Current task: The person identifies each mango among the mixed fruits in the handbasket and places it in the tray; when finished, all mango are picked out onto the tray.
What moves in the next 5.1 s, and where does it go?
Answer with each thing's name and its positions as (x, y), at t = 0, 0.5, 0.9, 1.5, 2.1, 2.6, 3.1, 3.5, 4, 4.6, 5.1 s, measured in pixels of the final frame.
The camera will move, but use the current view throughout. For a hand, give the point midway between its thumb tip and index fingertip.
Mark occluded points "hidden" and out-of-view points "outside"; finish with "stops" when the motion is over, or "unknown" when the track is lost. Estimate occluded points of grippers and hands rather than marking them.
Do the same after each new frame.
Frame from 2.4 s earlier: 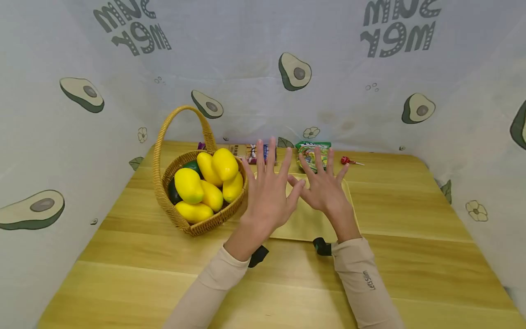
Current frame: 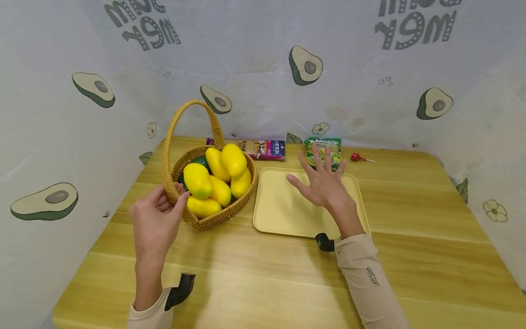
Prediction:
yellow mango: (233, 160) (233, 160) (233, 160) (233, 160) (233, 160) (237, 154) (258, 150) (278, 161) (283, 179) (284, 176) (280, 172)
right hand: (305, 164) (287, 159) (259, 154) (240, 157) (240, 158) (245, 152) (265, 149) (286, 160) (292, 179) (295, 176) (292, 171)

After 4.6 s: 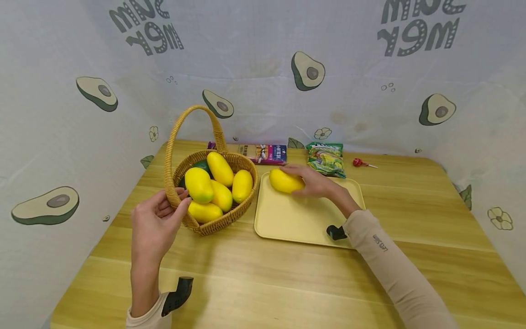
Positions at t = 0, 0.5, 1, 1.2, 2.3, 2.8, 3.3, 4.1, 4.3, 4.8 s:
yellow mango: (199, 185) (199, 185) (199, 185) (199, 185) (199, 185) (199, 185) (199, 188) (199, 185) (202, 181) (225, 182)
right hand: (297, 180) (294, 176) (294, 177) (294, 177) (240, 160) (203, 168) (197, 184) (201, 181) (206, 176) (231, 176)

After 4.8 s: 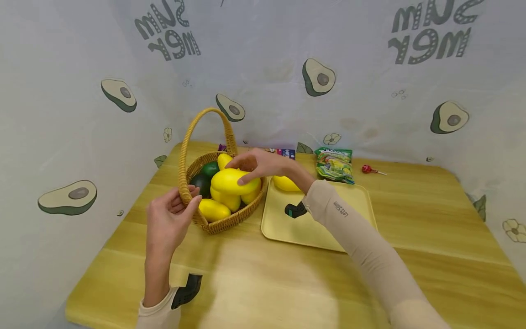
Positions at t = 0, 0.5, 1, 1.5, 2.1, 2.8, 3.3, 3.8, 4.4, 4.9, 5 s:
yellow mango: (235, 182) (249, 185) (266, 191) (285, 194) (291, 198) (289, 198) (290, 198) (289, 199) stops
right hand: (241, 176) (253, 180) (274, 189) (295, 192) (303, 196) (301, 196) (302, 196) (306, 197) (317, 194) (301, 169) (295, 161)

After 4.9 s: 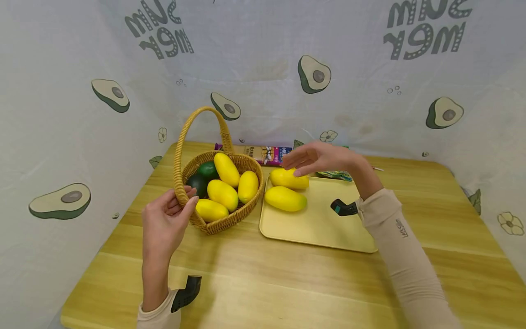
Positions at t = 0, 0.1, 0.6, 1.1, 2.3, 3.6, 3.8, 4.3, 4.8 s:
yellow mango: (227, 169) (227, 169) (227, 169) (227, 169) (223, 172) (225, 165) (230, 167) (244, 172) (255, 182)
right hand: (298, 167) (291, 160) (251, 151) (231, 154) (231, 165) (228, 160) (235, 161) (252, 166) (266, 176)

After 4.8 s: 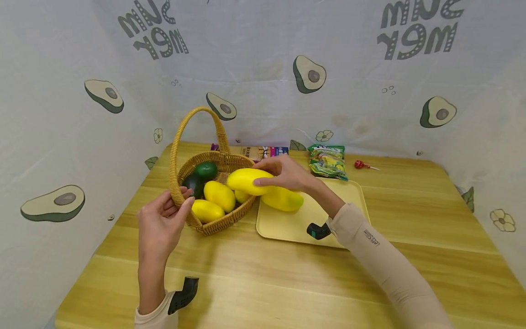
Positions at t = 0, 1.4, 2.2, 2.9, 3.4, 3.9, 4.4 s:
yellow mango: (251, 182) (280, 223) stops
right hand: (263, 176) (289, 222) (288, 222) (290, 220) (288, 210) (239, 168) (223, 172)

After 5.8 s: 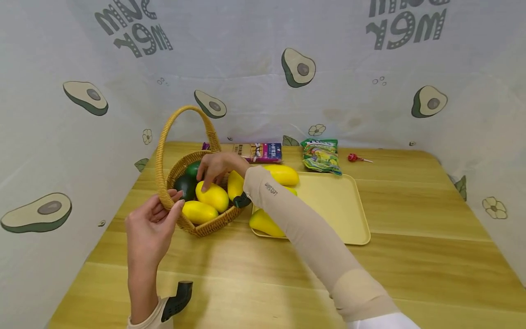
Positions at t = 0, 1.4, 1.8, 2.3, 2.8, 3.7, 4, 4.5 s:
yellow mango: (212, 196) (213, 181) (216, 177) (229, 174) (261, 177) (311, 182) (321, 181) (324, 180)
right hand: (207, 185) (217, 172) (224, 168) (240, 166) (271, 170) (325, 175) (336, 175) (338, 175)

